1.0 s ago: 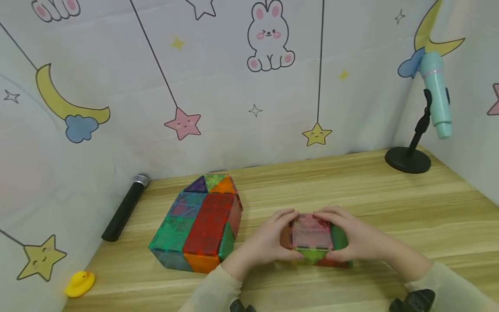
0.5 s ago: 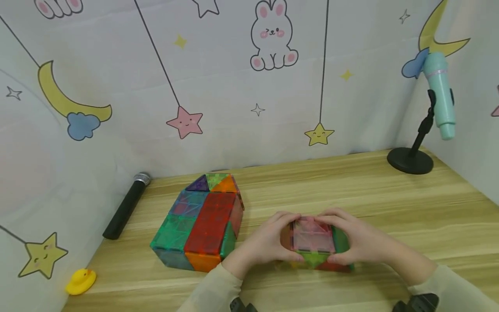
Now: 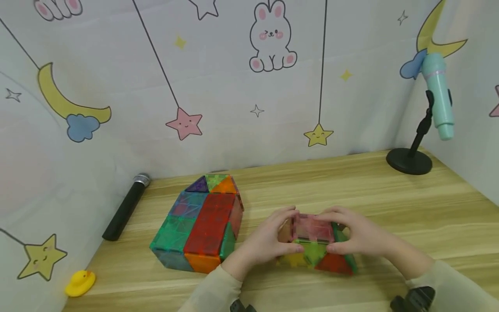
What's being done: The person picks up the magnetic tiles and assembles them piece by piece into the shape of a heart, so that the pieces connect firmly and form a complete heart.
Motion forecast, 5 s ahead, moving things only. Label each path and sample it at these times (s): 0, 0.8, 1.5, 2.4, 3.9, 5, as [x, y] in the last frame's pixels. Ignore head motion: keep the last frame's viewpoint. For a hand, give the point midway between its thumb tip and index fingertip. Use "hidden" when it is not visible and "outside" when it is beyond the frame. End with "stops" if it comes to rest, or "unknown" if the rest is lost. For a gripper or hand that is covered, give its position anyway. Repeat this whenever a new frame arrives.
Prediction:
small magnetic tile block: [317, 244] [316, 235] [318, 234] [307, 231] [250, 229] [283, 201]
large multicolored magnetic tile block: [200, 224] [200, 224] [200, 224] [200, 224] [203, 225] [242, 229]
left hand: [297, 227] [297, 229] [298, 223] [285, 211] [181, 215] [193, 195]
right hand: [313, 230] [312, 219] [313, 216] [312, 217] [256, 214] [288, 207]

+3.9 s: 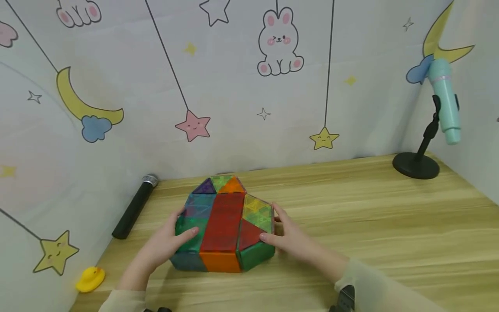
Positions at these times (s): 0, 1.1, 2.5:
small magnetic tile block: [257, 229] [289, 202] [322, 205]
large multicolored magnetic tile block: [211, 224] [249, 229] [284, 243]
left hand: [189, 215] [201, 195] [235, 222]
right hand: [263, 215] [295, 208] [330, 217]

